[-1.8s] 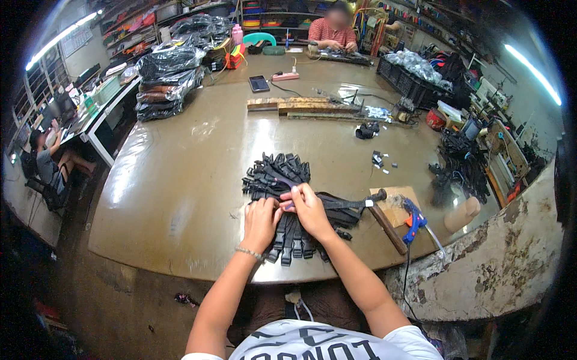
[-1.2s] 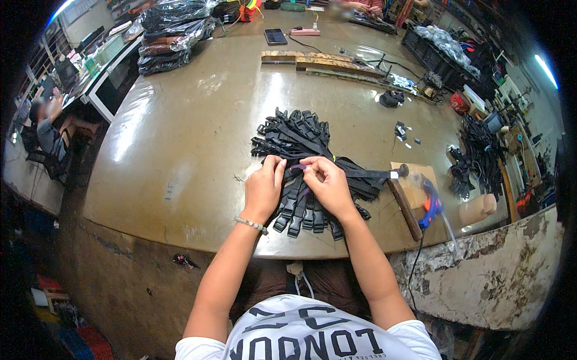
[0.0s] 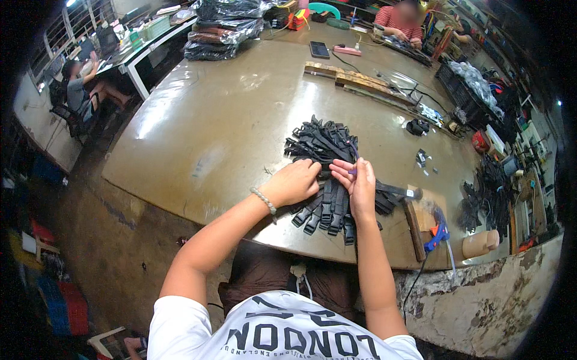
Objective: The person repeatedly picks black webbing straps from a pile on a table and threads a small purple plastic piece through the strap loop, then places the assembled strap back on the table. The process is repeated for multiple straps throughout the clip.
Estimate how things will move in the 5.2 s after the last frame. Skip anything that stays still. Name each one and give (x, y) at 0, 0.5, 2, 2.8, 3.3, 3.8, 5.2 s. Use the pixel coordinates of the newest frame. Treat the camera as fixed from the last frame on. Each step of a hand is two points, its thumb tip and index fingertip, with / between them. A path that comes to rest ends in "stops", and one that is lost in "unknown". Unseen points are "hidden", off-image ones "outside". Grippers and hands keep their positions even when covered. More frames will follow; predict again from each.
curved purple plastic strip: (355, 162) (333, 170) (341, 156) (327, 179) (337, 171) (325, 178) (325, 185)
left hand: (316, 183)/(313, 176) (311, 164)/(303, 167) (313, 170)/(310, 161) (306, 185)/(304, 179) (315, 181)/(310, 175) (307, 172)/(303, 173) (311, 200)/(306, 187)
right hand: (362, 157)/(350, 162) (336, 170)/(335, 177) (346, 162)/(339, 165) (332, 185)/(335, 186) (339, 179)/(338, 179) (328, 186)/(330, 186) (330, 191)/(330, 189)

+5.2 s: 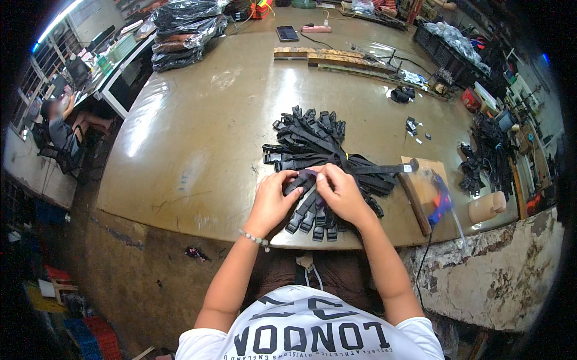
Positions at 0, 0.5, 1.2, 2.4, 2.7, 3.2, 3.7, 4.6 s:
curved purple plastic strip: (313, 173) (306, 174) (314, 161) (301, 164) (302, 168) (325, 186) (320, 163) (311, 176)
left hand: (301, 191)/(294, 177) (300, 191)/(289, 170) (288, 174)/(294, 161) (285, 166)/(285, 160) (286, 162)/(287, 146) (291, 190)/(295, 174) (298, 181)/(296, 173) (294, 178)/(289, 175)
right hand: (318, 179)/(318, 177) (311, 182)/(314, 177) (319, 163)/(319, 169) (303, 170)/(311, 169) (306, 173)/(313, 172) (332, 189)/(333, 195) (323, 166)/(319, 171) (315, 181)/(317, 188)

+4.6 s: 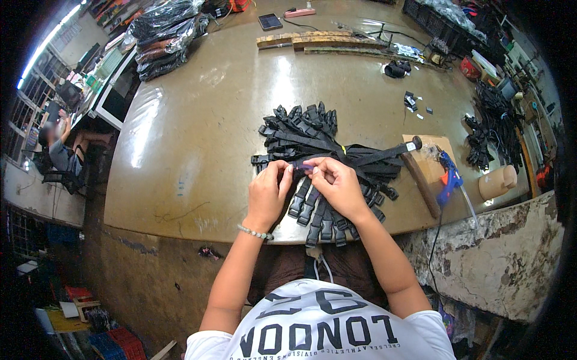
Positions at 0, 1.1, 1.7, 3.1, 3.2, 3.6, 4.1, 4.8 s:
curved purple plastic strip: (307, 166) (328, 152) (316, 156) (332, 151) (334, 151) (315, 167) (312, 170) (336, 147)
left hand: (290, 170)/(285, 168) (290, 170)/(283, 179) (306, 185)/(296, 171) (302, 177)/(308, 166) (300, 180)/(304, 165) (300, 186)/(302, 162) (299, 185)/(300, 161) (290, 168)/(298, 158)
right hand: (313, 171)/(315, 178) (332, 153)/(324, 161) (320, 162)/(321, 166) (338, 156)/(330, 162) (337, 157)/(330, 162) (324, 174)/(328, 178) (317, 178)/(323, 178) (343, 146)/(337, 156)

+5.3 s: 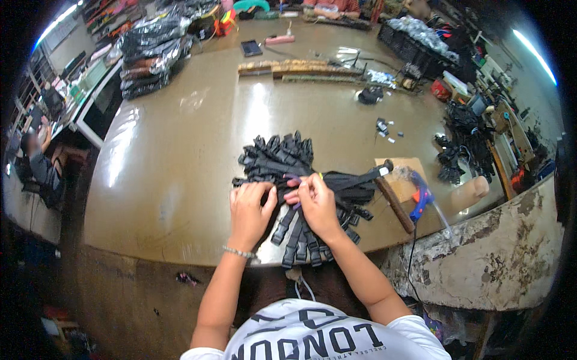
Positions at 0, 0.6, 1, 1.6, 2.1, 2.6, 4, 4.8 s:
curved purple plastic strip: (297, 181) (285, 190) (284, 191) (394, 178) (295, 168) (292, 187) (290, 198) (296, 187)
left hand: (273, 192)/(269, 190) (267, 188)/(262, 189) (254, 184)/(251, 186) (273, 201)/(268, 192) (288, 203)/(281, 201) (271, 198)/(267, 201) (280, 214)/(271, 186) (279, 207)/(275, 203)
right hand: (299, 182)/(298, 188) (289, 195)/(292, 197) (289, 194)/(291, 199) (397, 165)/(397, 175) (298, 168)/(297, 179) (294, 189)/(298, 196) (296, 203)/(302, 204) (299, 192)/(297, 195)

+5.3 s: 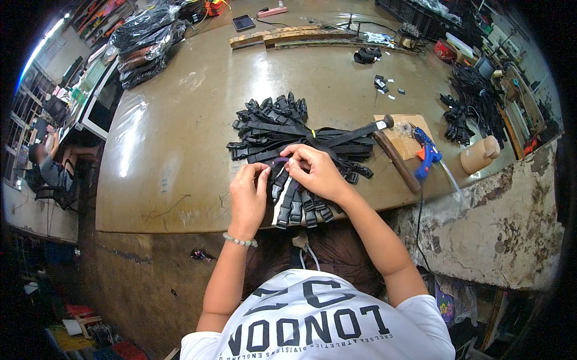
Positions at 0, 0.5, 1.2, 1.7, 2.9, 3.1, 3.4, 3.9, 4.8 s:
curved purple plastic strip: (283, 159) (281, 163) (299, 142) (283, 153) (281, 152) (292, 138) (277, 137) (280, 137) (270, 156)
left hand: (266, 170)/(264, 169) (267, 169)/(263, 169) (276, 174)/(268, 167) (270, 182)/(267, 172) (255, 172)/(249, 156) (261, 167)/(258, 157) (266, 167)/(261, 160) (252, 156)/(248, 156) (245, 155)/(242, 157)
right hand: (287, 165)/(287, 158) (287, 173)/(293, 170) (307, 144)/(306, 152) (287, 156)/(294, 157) (288, 154)/(291, 163) (292, 141)/(290, 149) (281, 139)/(279, 149) (283, 140)/(281, 149) (273, 156)/(276, 159)

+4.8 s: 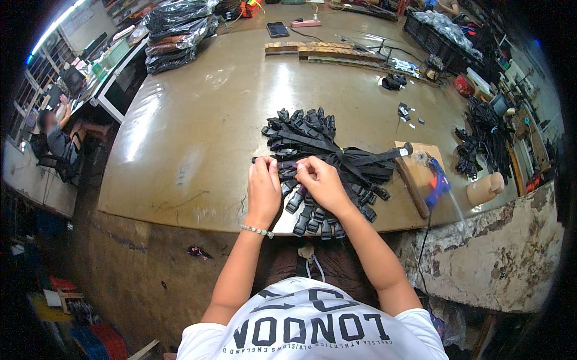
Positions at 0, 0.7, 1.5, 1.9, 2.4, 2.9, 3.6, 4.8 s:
curved purple plastic strip: (294, 166) (312, 150) (296, 172) (301, 163) (308, 157) (301, 175) (298, 160) (410, 163)
left hand: (271, 161)/(267, 163) (288, 175)/(277, 171) (279, 193)/(271, 177) (279, 184)/(274, 176) (286, 170)/(285, 162) (285, 168)/(282, 163) (282, 163)/(276, 160) (283, 174)/(278, 165)
right hand: (298, 166)/(300, 169) (317, 152)/(311, 162) (303, 175)/(300, 170) (307, 165)/(307, 169) (310, 160)/(310, 170) (304, 180)/(310, 180) (301, 165)/(303, 165) (412, 151)/(415, 152)

